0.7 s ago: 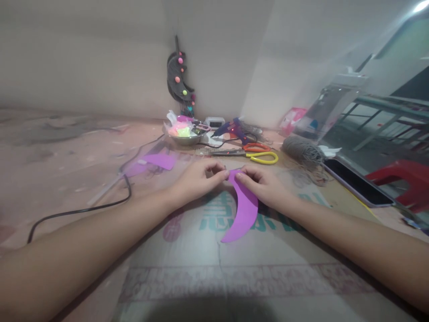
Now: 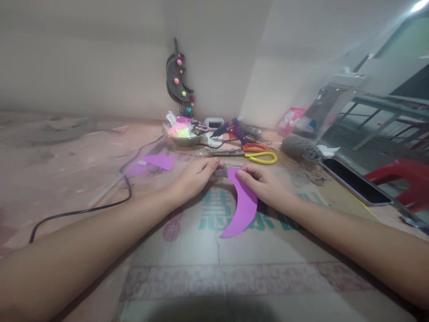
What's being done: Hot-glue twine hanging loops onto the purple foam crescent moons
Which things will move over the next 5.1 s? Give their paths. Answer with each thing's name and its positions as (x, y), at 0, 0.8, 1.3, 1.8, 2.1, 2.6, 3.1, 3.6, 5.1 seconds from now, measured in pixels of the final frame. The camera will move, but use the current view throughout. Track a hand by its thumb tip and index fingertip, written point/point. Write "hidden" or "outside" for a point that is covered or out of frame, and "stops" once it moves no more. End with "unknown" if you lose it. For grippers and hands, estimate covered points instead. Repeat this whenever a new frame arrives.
left hand: (220, 158)/(223, 170) (224, 165)/(222, 178) (228, 170)/(225, 180) (226, 168)/(226, 168) (226, 173)/(227, 164) (228, 175)/(227, 165) (228, 175)/(224, 165) (224, 168)/(221, 165) (225, 169)/(223, 174)
right hand: (237, 172)/(243, 184) (237, 172)/(243, 183) (237, 171)/(244, 182) (238, 168)/(244, 180) (239, 168)/(245, 180) (239, 168)/(245, 180) (240, 167)/(244, 179) (242, 165)/(247, 177) (238, 170)/(244, 182)

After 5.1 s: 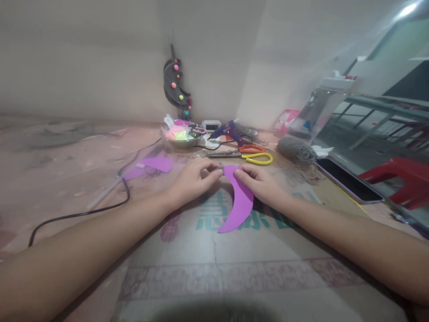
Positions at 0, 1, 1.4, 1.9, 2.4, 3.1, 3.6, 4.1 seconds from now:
purple foam crescent moon: (243, 202) (241, 201) (225, 197) (220, 200) (221, 197) (238, 200) (241, 202) (242, 202)
left hand: (222, 170)/(220, 175) (221, 170)/(216, 181) (220, 164)/(216, 173) (222, 173)/(219, 177) (218, 175)/(221, 179) (217, 159)/(216, 174) (221, 167)/(216, 179) (220, 165)/(215, 179)
right hand: (233, 171)/(239, 183) (236, 173)/(235, 168) (229, 177)/(233, 183) (226, 180)/(231, 187) (226, 177)/(232, 186) (232, 168)/(240, 182) stops

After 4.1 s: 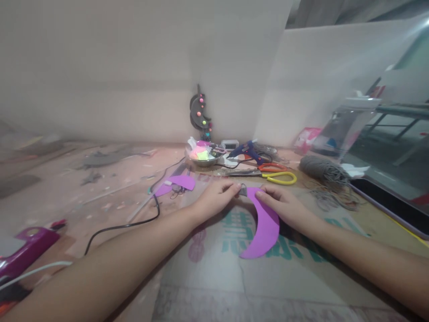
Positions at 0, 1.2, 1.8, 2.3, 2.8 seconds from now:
purple foam crescent moon: (267, 225) (266, 217) (272, 177) (260, 184) (252, 159)
piece of gray twine: (243, 188) (242, 184) (288, 198) (240, 194) (255, 206)
left hand: (242, 185)/(237, 199) (240, 185)/(236, 194) (227, 171)/(231, 180) (242, 185)/(235, 200) (233, 177)/(228, 190)
right hand: (253, 192)/(260, 204) (256, 189)/(255, 197) (275, 171)/(271, 177) (268, 196)/(255, 190) (274, 172)/(274, 171)

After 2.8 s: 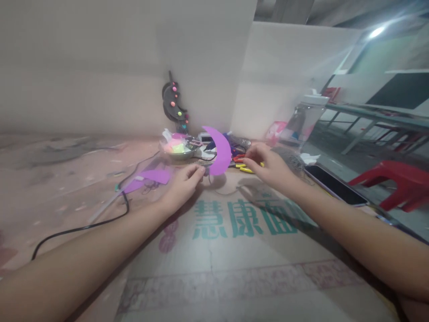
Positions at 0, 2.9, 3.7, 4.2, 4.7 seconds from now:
purple foam crescent moon: (224, 150) (237, 167) (237, 168) (240, 164) (237, 166)
blue hot glue gun: (233, 143) (239, 127) (226, 136) (216, 142) (216, 142)
piece of gray twine: (227, 194) (217, 187) stops
left hand: (205, 169)/(202, 181) (217, 182)/(213, 195) stops
right hand: (243, 162)/(244, 161) (234, 137)/(234, 141) unknown

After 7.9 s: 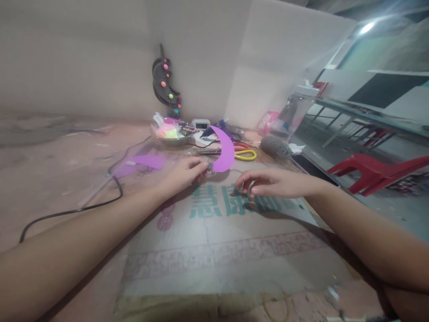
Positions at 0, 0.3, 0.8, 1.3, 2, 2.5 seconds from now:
right hand: (253, 194)/(236, 189) (245, 190)/(240, 185) (241, 187)/(247, 186) (245, 188)/(239, 183) (250, 177)/(259, 187) unknown

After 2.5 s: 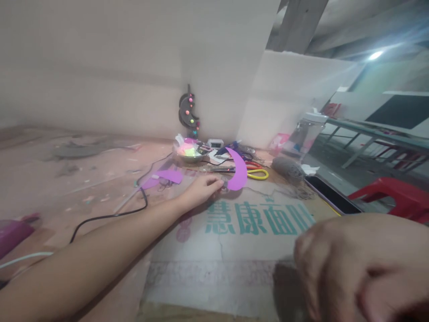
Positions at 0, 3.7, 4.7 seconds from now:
purple foam crescent moon: (241, 169) (234, 160) (230, 160)
blue hot glue gun: (227, 148) hidden (261, 181)
piece of gray twine: (253, 190) (245, 241) (245, 241)
left hand: (226, 182)/(222, 192) (223, 182)/(220, 186) (221, 177)/(216, 185)

